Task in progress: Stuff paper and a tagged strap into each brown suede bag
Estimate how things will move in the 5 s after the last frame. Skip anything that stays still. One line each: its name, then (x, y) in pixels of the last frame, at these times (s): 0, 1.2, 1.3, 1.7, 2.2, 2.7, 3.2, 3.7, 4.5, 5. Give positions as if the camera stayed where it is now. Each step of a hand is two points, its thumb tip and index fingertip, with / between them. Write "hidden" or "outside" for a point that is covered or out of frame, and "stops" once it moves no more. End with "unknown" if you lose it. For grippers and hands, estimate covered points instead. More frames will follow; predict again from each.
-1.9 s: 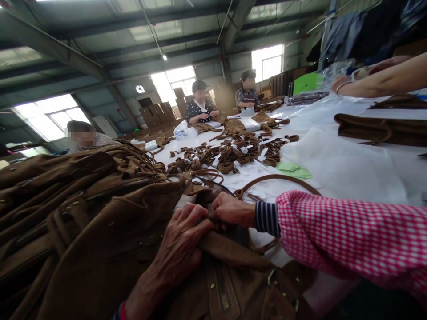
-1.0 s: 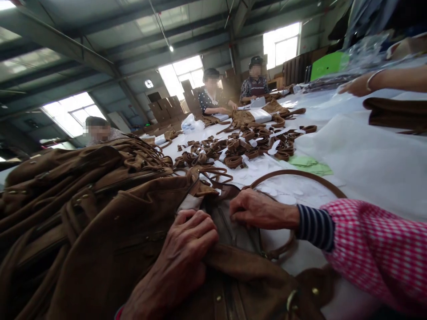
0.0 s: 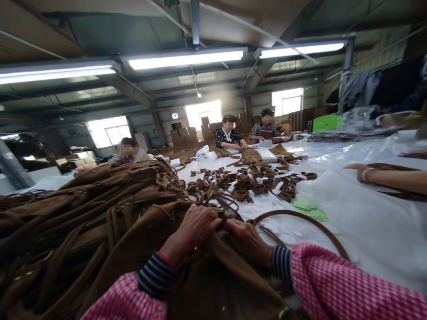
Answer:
brown suede bag: (190, 280) (190, 249) (190, 249) (192, 267) (197, 287) (198, 284) (200, 285) (191, 260) (198, 281) (198, 283)
bundled brown strap with white tag: hidden (239, 193) (238, 192) (239, 179) (278, 222) (264, 232) stops
left hand: (220, 225)/(213, 234) (223, 234)/(227, 235) (221, 232)/(224, 237) (222, 230)/(220, 240) (225, 230)/(224, 236) (226, 229)/(224, 235) (227, 228)/(225, 234) (221, 231)/(222, 237) (226, 228)/(224, 233) (225, 229)/(224, 234)
right hand: (229, 234)/(227, 236) (249, 197)/(239, 194) (248, 198)/(239, 193) (243, 186)/(242, 177) (261, 215)/(263, 206) (285, 218)/(289, 221) (325, 237)/(331, 245) (304, 228)/(308, 232) (355, 286)/(371, 299) (306, 236)/(319, 244)

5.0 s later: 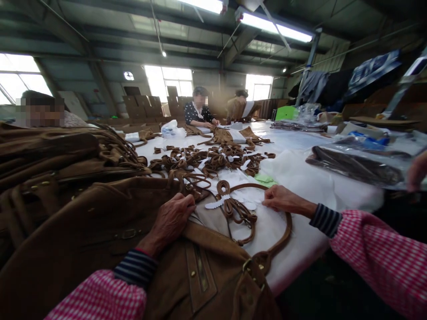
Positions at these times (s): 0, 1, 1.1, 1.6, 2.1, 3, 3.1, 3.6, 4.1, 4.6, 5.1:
brown suede bag: (162, 261) (161, 261) (161, 260) (160, 260) (161, 260) (161, 260) (161, 261) (162, 260) (160, 261) (164, 268) (167, 269)
bundled brown strap with white tag: (232, 204) (232, 204) (232, 204) (231, 205) (229, 207) (229, 207) (229, 207) (229, 207) (228, 207) (221, 210) (208, 213)
right hand: (264, 204)/(272, 208) (261, 219)/(260, 224) (264, 224)/(262, 228) (261, 219)/(251, 221) (275, 211)/(273, 218) (262, 206)/(262, 215) (261, 207)/(262, 215) (257, 216)/(259, 226) (259, 236)/(248, 240) (230, 211)/(235, 218) (201, 213)/(205, 214)

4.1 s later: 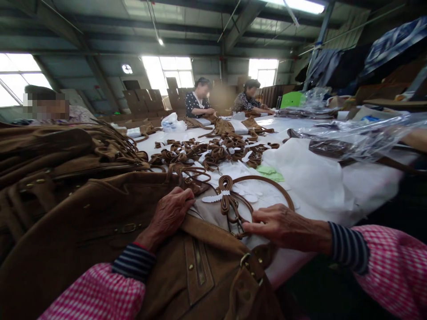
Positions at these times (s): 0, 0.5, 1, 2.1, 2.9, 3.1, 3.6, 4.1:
brown suede bag: (161, 253) (166, 260) stops
bundled brown strap with white tag: (228, 200) (221, 204) (208, 206) hidden hidden hidden hidden hidden
left hand: (194, 200)/(192, 205) (191, 200)/(192, 205) (190, 202)/(193, 206) (189, 205)/(191, 199) (189, 207)/(192, 199) (190, 206)/(194, 199) (190, 197)/(186, 192) (195, 204)/(198, 202)
right hand: (259, 229)/(248, 233) (229, 205)/(235, 211) (201, 207)/(205, 208) (198, 205)/(200, 208) (198, 206)/(197, 211) (199, 206)/(196, 209) (196, 203)/(199, 206) (199, 200)/(199, 201)

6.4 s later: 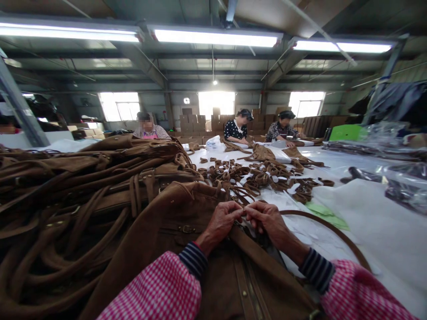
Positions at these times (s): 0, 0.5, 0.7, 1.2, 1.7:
brown suede bag: (213, 269) (212, 264) (211, 258) (209, 248) (209, 246)

